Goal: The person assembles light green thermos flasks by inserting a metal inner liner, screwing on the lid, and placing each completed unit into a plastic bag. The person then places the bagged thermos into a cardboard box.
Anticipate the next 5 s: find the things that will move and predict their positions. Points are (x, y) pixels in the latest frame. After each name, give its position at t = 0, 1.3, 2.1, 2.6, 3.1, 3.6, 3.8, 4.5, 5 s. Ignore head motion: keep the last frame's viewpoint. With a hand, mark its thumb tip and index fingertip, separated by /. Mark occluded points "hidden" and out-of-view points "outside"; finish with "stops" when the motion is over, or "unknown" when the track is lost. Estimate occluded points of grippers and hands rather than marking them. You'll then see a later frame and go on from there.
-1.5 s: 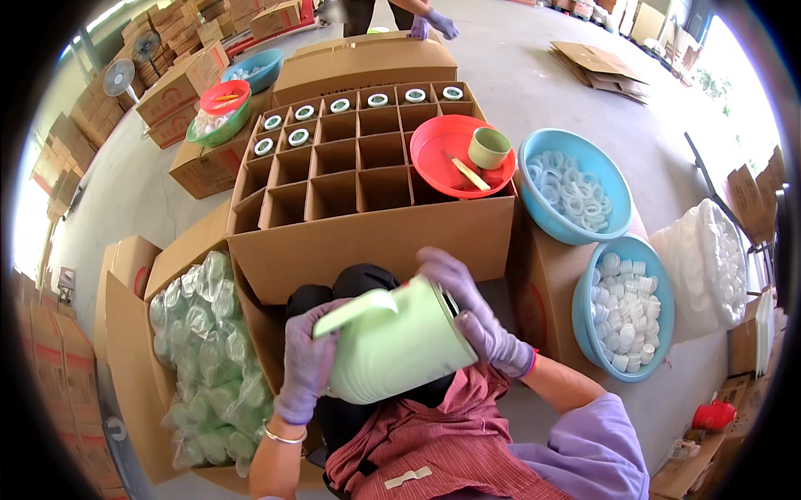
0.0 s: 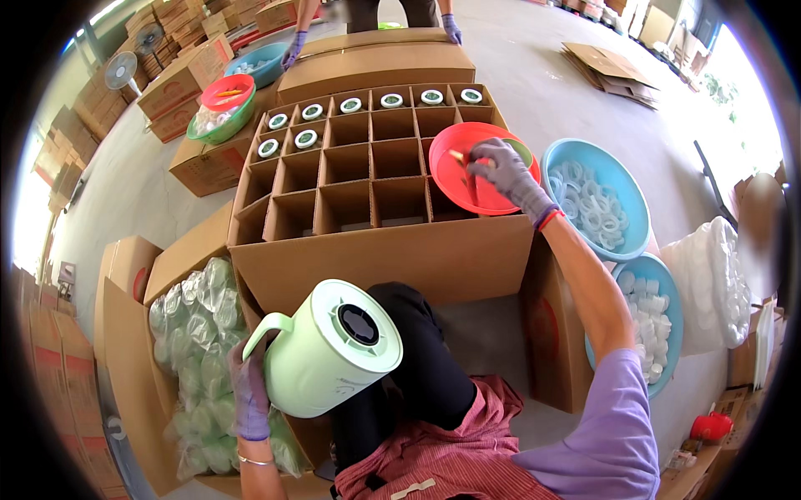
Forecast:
light green thermos flask: (329, 350) (314, 345) (321, 342) (323, 337) (312, 342) (324, 356) (350, 357) (391, 406) (306, 324)
red-handled pronged tool: (472, 182) (350, 281) (434, 230) (429, 84) (381, 315) (367, 344) (377, 279) (486, 176) (488, 203)
left hand: (263, 343)/(263, 337) (261, 348)/(261, 337) (279, 352)/(274, 332) (290, 345)/(287, 332) (291, 335)/(292, 314) (285, 336)/(287, 322) (291, 352)/(300, 343) (350, 423)/(353, 395) (286, 376)/(292, 352)
right hand: (473, 170)/(468, 157) (352, 302)/(367, 302) (412, 219)/(411, 223) (404, 74)/(406, 84) (370, 312)/(353, 302) (362, 352)/(353, 328) (368, 306)/(378, 292) (475, 183)/(484, 178) (500, 166)/(505, 156)

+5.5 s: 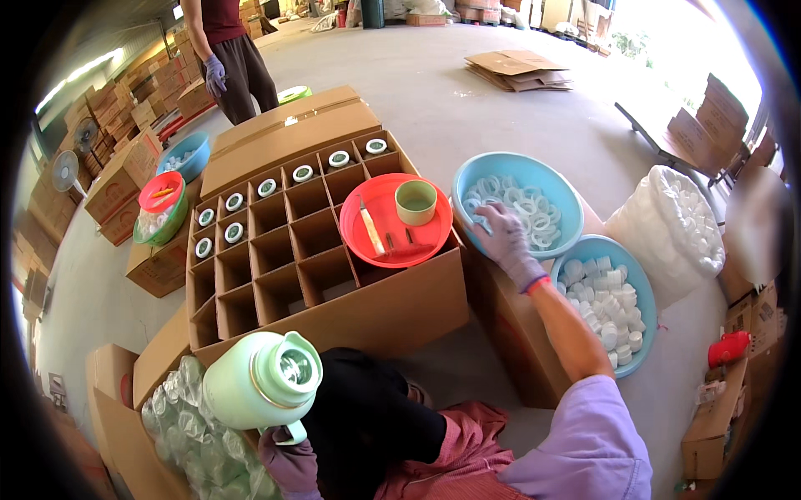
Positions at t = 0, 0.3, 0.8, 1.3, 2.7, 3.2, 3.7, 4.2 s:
light green thermos flask: (257, 381) (264, 395) (267, 410) (266, 403) (256, 380) (260, 373) (285, 393) (265, 391)
light green cup lid: (416, 203) (416, 203) (416, 203) (416, 203) (422, 197) (408, 199) (351, 386) (328, 371)
white plastic stopper: hidden hidden hidden (423, 320) (317, 346) (322, 337) hidden hidden
left hand: (261, 431)/(265, 420) (271, 438)/(267, 420) (280, 452)/(279, 443) (283, 444)/(283, 436) (272, 427)/(270, 415) (275, 422)/(275, 413) (287, 442)/(293, 434) (287, 440)/(277, 421)
right hand: (479, 225)/(482, 212) (589, 277)/(602, 263) (587, 283)/(594, 268) (424, 323)/(428, 299) (400, 219)/(404, 208) (413, 224)/(417, 209) (370, 394)/(346, 337) (337, 353)/(312, 350)

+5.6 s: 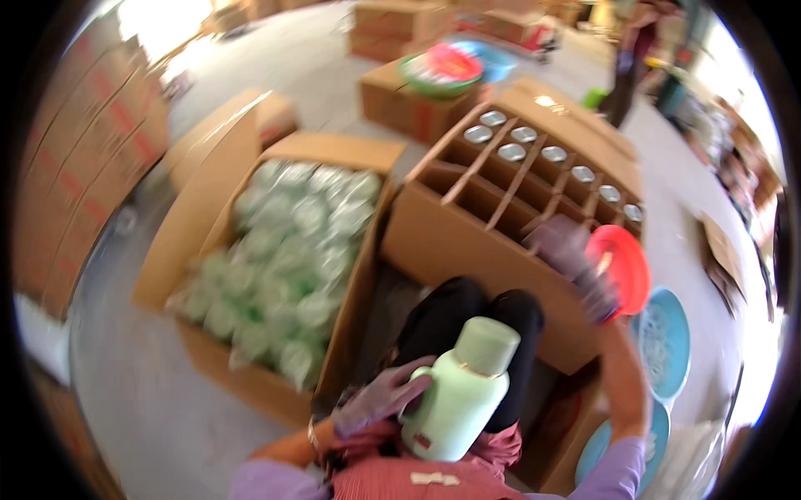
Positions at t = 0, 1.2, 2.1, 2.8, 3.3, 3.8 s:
light green thermos flask: (457, 403) (451, 400) (451, 400) (451, 400) (447, 389) (375, 357)
light green cup lid: (486, 345) (477, 347) (477, 347) (477, 347) (471, 344) (299, 344)
clear plastic bag: hidden (332, 209) (455, 222) (472, 344) (447, 373) (370, 369)
left hand: (431, 381)/(436, 362) (330, 217)/(326, 215) (433, 238)/(428, 207) (404, 393)/(410, 366) (408, 394)/(414, 371) (352, 401)/(368, 389)
right hand: (539, 245)/(534, 231) (558, 150)/(572, 137) (505, 247)/(517, 247) (484, 431)/(483, 425) (460, 457)/(460, 451) (440, 396)/(441, 381)

